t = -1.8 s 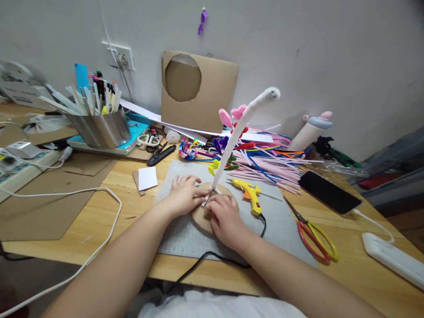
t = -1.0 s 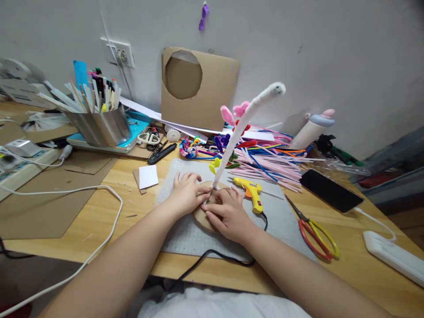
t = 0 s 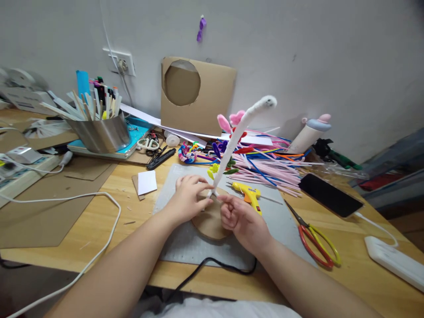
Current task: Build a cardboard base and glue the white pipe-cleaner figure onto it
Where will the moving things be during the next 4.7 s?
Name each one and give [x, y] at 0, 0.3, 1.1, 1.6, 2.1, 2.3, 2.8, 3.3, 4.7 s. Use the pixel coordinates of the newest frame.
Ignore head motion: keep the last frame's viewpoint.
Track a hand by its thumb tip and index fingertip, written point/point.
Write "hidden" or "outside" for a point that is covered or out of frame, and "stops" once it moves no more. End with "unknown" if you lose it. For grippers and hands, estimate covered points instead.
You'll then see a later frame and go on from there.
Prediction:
left hand: [212, 201]/[214, 190] [219, 202]/[217, 199] [182, 172]/[180, 180] [186, 183]/[182, 185] [189, 187]/[188, 184] [199, 190]/[199, 188] [204, 200]/[208, 199] [203, 200]/[207, 200] unknown
right hand: [231, 203]/[218, 199] [235, 196]/[216, 198] [249, 190]/[234, 182] [251, 190]/[247, 183] [212, 215]/[205, 204] [207, 217]/[209, 197] [208, 216]/[204, 205] [209, 219]/[202, 217] [212, 215]/[205, 212]

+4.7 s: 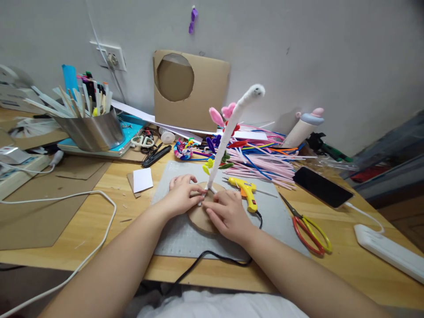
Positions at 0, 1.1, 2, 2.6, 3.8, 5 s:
right hand: [208, 210]/[202, 207] [207, 206]/[204, 208] [209, 210]/[203, 201] [211, 199]/[210, 202] [203, 214]/[200, 207] [203, 212]/[198, 210]

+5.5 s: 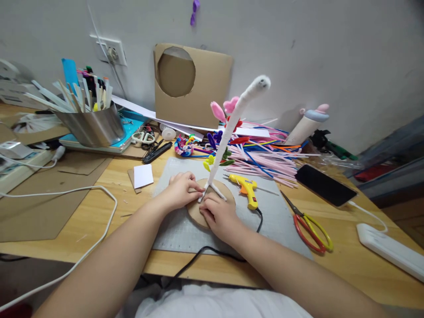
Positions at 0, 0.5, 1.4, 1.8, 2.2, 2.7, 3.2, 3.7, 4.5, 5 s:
left hand: [203, 194]/[204, 192] [203, 194]/[204, 193] [203, 194]/[204, 193] [211, 195]/[216, 194] [213, 188]/[213, 191] [185, 181]/[188, 180] [202, 185]/[203, 185] [201, 184]/[203, 185] [202, 195]/[201, 196] [208, 193]/[208, 191]
right hand: [203, 209]/[202, 214] [201, 203]/[199, 203] [207, 205]/[205, 204] [211, 202]/[211, 205] [218, 195]/[212, 191] [204, 196]/[204, 195] [206, 194]/[205, 197] [206, 196]/[205, 196] [205, 196]/[205, 197] [209, 192]/[209, 195]

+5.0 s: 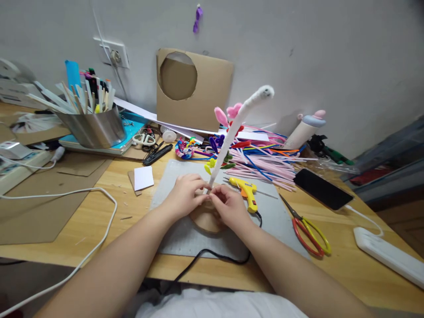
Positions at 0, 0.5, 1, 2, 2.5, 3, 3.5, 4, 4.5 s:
left hand: [209, 196]/[209, 194] [206, 188]/[205, 191] [184, 178]/[186, 173] [204, 196]/[210, 188] [204, 196]/[210, 188] [204, 196]/[210, 188] [204, 195]/[209, 189] [228, 218]/[225, 202] [227, 213]/[228, 208]
right hand: [210, 195]/[210, 198] [219, 191]/[213, 192] [225, 197]/[211, 190] [218, 199]/[211, 197] [222, 200]/[217, 202] [219, 206]/[210, 195] [227, 207]/[228, 214] [233, 201]/[226, 200] [234, 201]/[227, 202]

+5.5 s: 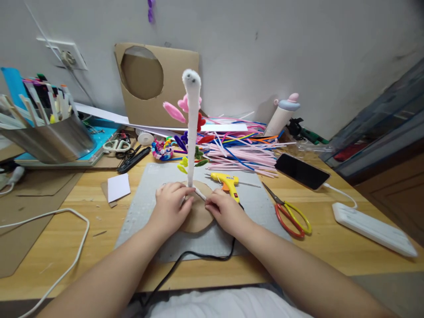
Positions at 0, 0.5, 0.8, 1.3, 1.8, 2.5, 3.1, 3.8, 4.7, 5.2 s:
left hand: [191, 198]/[197, 193] [189, 195]/[194, 191] [185, 192]/[191, 188] [186, 192]/[191, 188] [205, 212]/[207, 207] [160, 186]/[169, 183] [154, 195]/[159, 181] [167, 203]/[173, 189] [142, 216]/[136, 196] [135, 233]/[138, 208]
right hand: [208, 205]/[205, 208] [209, 205]/[206, 208] [207, 207]/[205, 208] [211, 199]/[210, 203] [203, 207]/[200, 209] [216, 195]/[209, 197] [216, 194]/[211, 197] [215, 195]/[211, 198] [213, 201]/[210, 200] [212, 201]/[209, 201]

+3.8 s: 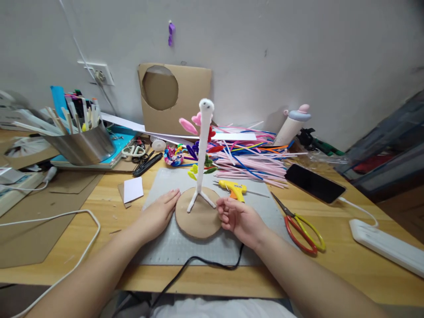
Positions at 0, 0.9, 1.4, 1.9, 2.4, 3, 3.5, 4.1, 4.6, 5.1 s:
round cardboard base: [199, 213] [199, 213] [199, 213] [199, 213] [198, 214] [180, 214] [184, 211] [192, 206] stops
left hand: [177, 206]/[182, 194] [153, 218]/[149, 198] [147, 233]/[151, 209] [162, 204]/[157, 187] [181, 230]/[172, 208] [160, 209]/[150, 196] [166, 211]/[167, 196] [186, 183]/[186, 179] [192, 205]/[201, 205] [189, 205]/[202, 203]
right hand: [224, 202]/[219, 204] [221, 207]/[218, 207] [220, 208]/[217, 207] [222, 207]/[219, 200] [223, 221]/[216, 211] [218, 225]/[210, 208] [220, 231]/[208, 211] [214, 225]/[214, 218] [208, 215]/[198, 214] [206, 219]/[199, 216]

